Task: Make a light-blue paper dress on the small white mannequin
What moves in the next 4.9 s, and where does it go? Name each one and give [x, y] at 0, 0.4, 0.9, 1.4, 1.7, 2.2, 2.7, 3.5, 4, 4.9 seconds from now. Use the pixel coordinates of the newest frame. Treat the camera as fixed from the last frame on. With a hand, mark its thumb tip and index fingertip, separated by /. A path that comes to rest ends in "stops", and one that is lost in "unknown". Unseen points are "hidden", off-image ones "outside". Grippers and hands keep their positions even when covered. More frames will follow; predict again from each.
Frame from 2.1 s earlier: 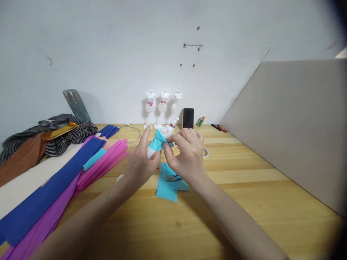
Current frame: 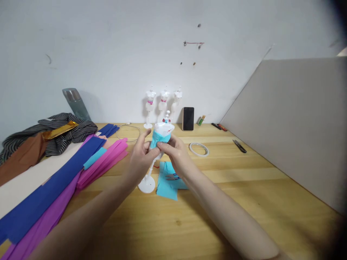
small white mannequin with light-blue bodice: [157, 147] [156, 146] [149, 142] [135, 134] [149, 144] [160, 153] [156, 150] [148, 141] [153, 144] [154, 144]
left hand: [162, 146]/[152, 130] [162, 145]/[152, 129] [151, 138]/[144, 125] [136, 131]/[133, 117] [150, 147]/[144, 125] [152, 155]/[164, 149] [151, 153]/[159, 142] [149, 137]/[150, 133] [158, 144]/[154, 138] [158, 146]/[155, 138]
right hand: [157, 144]/[157, 140] [157, 143]/[157, 139] [163, 137]/[161, 130] [178, 134]/[175, 131] [182, 132]/[178, 130] [188, 135]/[185, 132] [185, 141]/[182, 141] [172, 142]/[166, 142] [164, 147]/[152, 145] [163, 146]/[153, 143]

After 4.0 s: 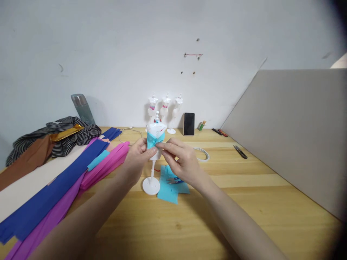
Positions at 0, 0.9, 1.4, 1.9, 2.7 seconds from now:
right hand: [165, 150]/[154, 148] [164, 149]/[155, 147] [163, 149]/[157, 147] [163, 148]/[159, 148] [164, 148]/[160, 152]

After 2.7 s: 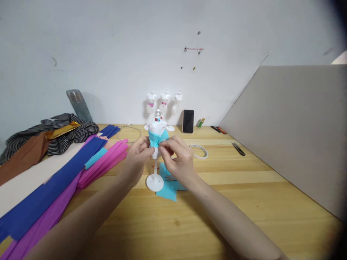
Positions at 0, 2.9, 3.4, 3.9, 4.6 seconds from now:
small white mannequin with light-blue bodice: [157, 146] [148, 162] [138, 171] [146, 171] [149, 174]
left hand: [158, 148]/[158, 143] [148, 161]/[148, 157] [140, 169]/[140, 166] [150, 169]/[149, 167] [148, 178]/[149, 172]
right hand: [163, 146]/[159, 149] [161, 151]/[163, 156] [145, 168]/[143, 166] [145, 187]/[145, 171] [155, 182]/[150, 177]

